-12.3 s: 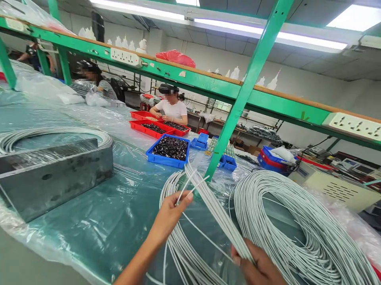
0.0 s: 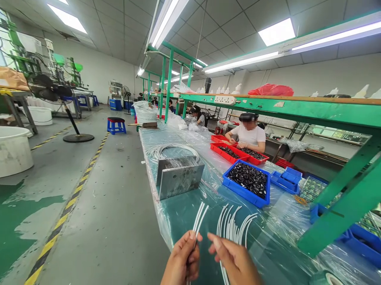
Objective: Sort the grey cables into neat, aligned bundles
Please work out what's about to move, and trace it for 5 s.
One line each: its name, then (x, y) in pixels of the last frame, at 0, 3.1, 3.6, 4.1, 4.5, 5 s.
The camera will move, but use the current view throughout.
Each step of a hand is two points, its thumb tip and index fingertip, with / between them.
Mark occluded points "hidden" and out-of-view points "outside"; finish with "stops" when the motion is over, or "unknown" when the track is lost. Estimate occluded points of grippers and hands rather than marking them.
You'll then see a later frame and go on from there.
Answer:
small bunch of grey cables: (193, 241) (179, 245) (200, 245) (206, 256) (212, 248) (184, 236)
left hand: (196, 230)/(199, 242) (197, 235)/(205, 234) (214, 252)/(221, 236) unknown
right hand: (214, 240)/(204, 244) (222, 209)/(222, 235) (203, 224)/(189, 229) (211, 229)/(190, 234) (213, 214)/(214, 189) (201, 225)/(195, 203)

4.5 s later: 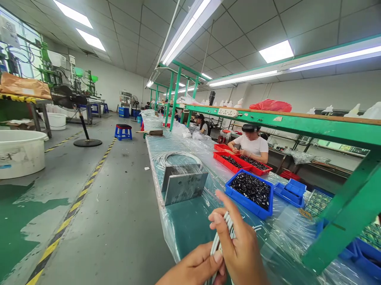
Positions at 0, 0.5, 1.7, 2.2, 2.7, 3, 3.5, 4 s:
small bunch of grey cables: (218, 244) (193, 234) (186, 244) stops
single grey cable: hidden hidden (218, 235) (218, 235) (229, 238) (222, 245) (209, 239) (188, 231)
left hand: (224, 249)/(224, 274) (206, 236)/(192, 257) (195, 215)/(200, 218) (191, 215)/(200, 221) (193, 217)/(191, 236) (193, 216)/(197, 223) (192, 216)/(196, 215) (189, 217)/(189, 239)
right hand: (219, 214)/(219, 193) (208, 224)/(202, 206) (215, 271)/(204, 246) unknown

